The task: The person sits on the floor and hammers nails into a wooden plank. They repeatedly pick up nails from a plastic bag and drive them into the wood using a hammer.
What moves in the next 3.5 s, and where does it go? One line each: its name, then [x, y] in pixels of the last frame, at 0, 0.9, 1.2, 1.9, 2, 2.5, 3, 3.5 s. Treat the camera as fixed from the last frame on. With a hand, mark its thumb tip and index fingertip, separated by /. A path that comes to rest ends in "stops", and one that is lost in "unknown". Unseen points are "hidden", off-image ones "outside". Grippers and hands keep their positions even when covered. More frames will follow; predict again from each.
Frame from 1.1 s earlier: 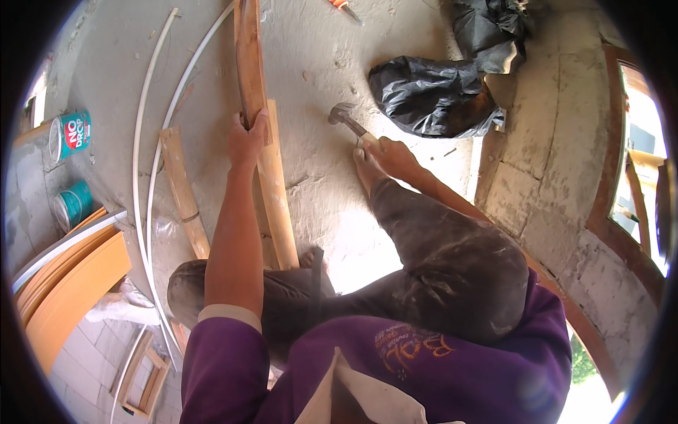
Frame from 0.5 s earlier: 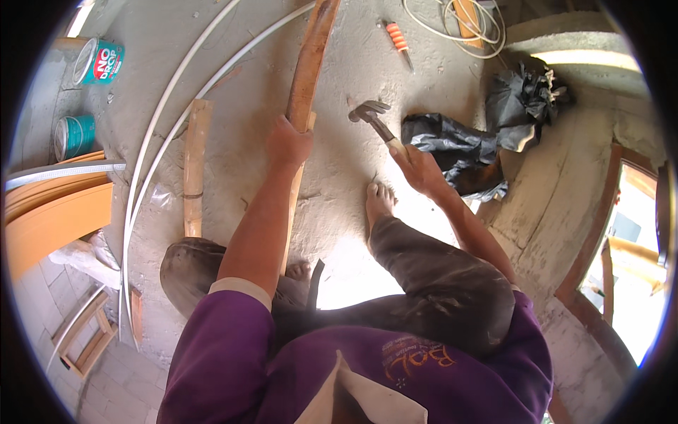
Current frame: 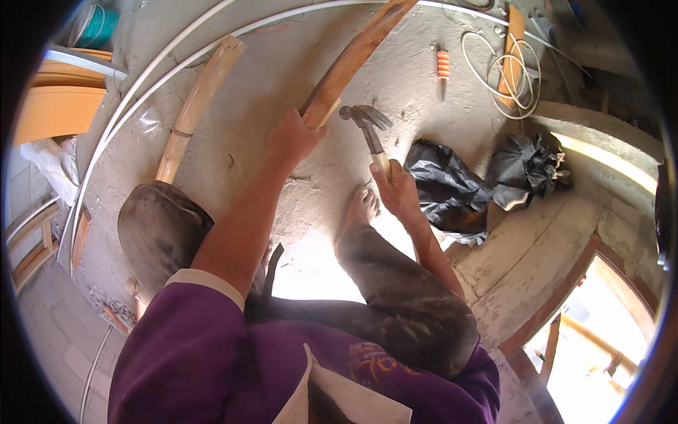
claw hammer: [375, 146] [363, 135] [357, 137] [390, 128] [358, 138] [383, 152] [387, 160] [386, 161]
left hand: [321, 131]/[297, 118] [318, 127]/[301, 121] [318, 125]/[303, 116] [315, 127]/[302, 122] [317, 129]/[303, 122] [315, 128]/[291, 113] [330, 109]/[306, 92] [321, 109]/[305, 95]
right hand: [373, 172]/[379, 167] [362, 154]/[376, 152] [360, 152]/[374, 152] [365, 148]/[377, 140] [360, 152]/[374, 150] [377, 168]/[381, 172] [376, 174]/[378, 177] [374, 178]/[382, 175]

